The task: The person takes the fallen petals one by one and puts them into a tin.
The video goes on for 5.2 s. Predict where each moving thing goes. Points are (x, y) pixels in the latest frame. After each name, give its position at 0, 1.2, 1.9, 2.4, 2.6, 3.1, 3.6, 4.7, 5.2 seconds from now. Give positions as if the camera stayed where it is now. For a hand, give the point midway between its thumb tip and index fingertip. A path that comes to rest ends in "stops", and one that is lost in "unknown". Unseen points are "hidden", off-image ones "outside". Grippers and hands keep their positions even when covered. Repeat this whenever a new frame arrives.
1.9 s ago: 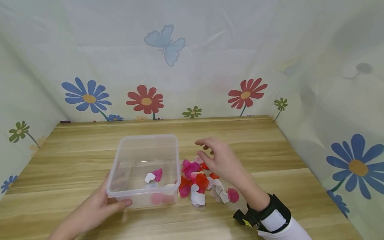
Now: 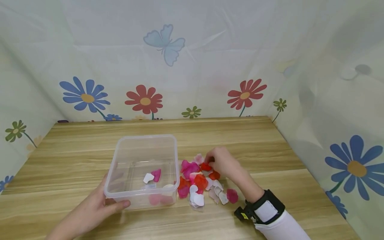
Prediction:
pink petal: (209, 162) (192, 152) (172, 161) (155, 172) (146, 182) stops
right hand: (209, 163) (197, 153) (179, 160) (174, 166) (178, 161) (194, 149) (198, 151) (198, 159) (199, 155)

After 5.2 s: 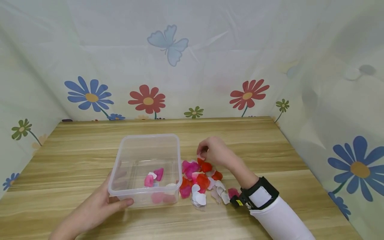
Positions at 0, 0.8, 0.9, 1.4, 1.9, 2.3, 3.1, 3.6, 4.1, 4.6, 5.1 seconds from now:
pale pink petal: (200, 157) (183, 150) (179, 153) (169, 161) (169, 197) stops
whitish pink petal: (211, 173) (211, 173) (211, 173) (211, 173) (211, 173) (211, 173) (211, 173) (209, 174) (209, 173) (209, 169) (203, 162)
right hand: (201, 155) (186, 149) (182, 151) (170, 161) (170, 160) (182, 154) (208, 170) (212, 173) (211, 174) (210, 169) (206, 163)

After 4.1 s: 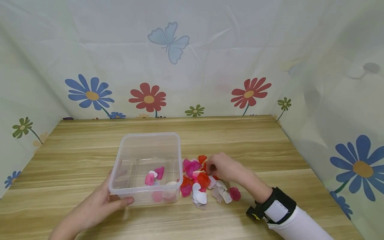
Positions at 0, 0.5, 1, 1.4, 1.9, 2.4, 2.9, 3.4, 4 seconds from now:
whitish pink petal: (210, 172) (209, 168) (203, 161) (195, 155) (180, 157) (171, 162) (172, 184) stops
right hand: (212, 172) (210, 168) (206, 162) (198, 157) (185, 159) (175, 163) (181, 156) (198, 158) (203, 167)

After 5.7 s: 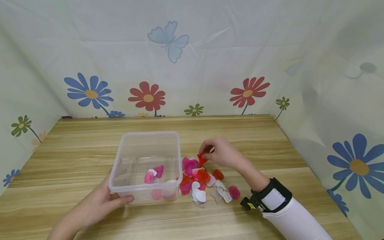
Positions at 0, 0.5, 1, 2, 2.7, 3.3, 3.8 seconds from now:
deep red petal: (202, 157) (194, 149) (179, 151) (166, 163) stops
right hand: (203, 155) (195, 147) (182, 149) (180, 148) (198, 151) (203, 159) (205, 162)

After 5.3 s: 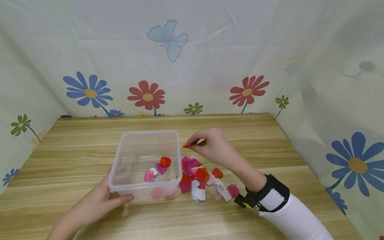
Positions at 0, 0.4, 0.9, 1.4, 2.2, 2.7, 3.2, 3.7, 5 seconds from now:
orange-red petal: (187, 146) (173, 154) (166, 161) (164, 193) stops
red petal: (217, 173) (217, 173) (217, 173) (217, 173) (217, 173) (217, 173) (216, 172) (217, 170) (200, 151)
right hand: (190, 147) (178, 155) (170, 160) (177, 152) (207, 162) (216, 170) (217, 173) (217, 171) (201, 150)

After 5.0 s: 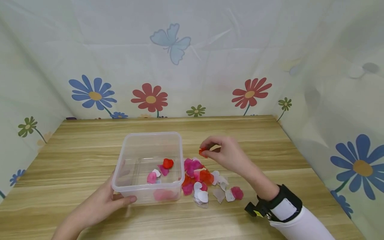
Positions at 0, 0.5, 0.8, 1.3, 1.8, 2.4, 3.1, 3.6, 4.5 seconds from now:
red petal: (203, 153) (182, 155) (176, 160) (170, 184) stops
orange-red petal: (206, 177) (206, 177) (206, 177) (206, 177) (206, 177) (206, 177) (205, 176) (206, 172) (201, 163)
right hand: (203, 152) (183, 155) (176, 161) (177, 158) (191, 148) (206, 174) (207, 177) (207, 176) (202, 162)

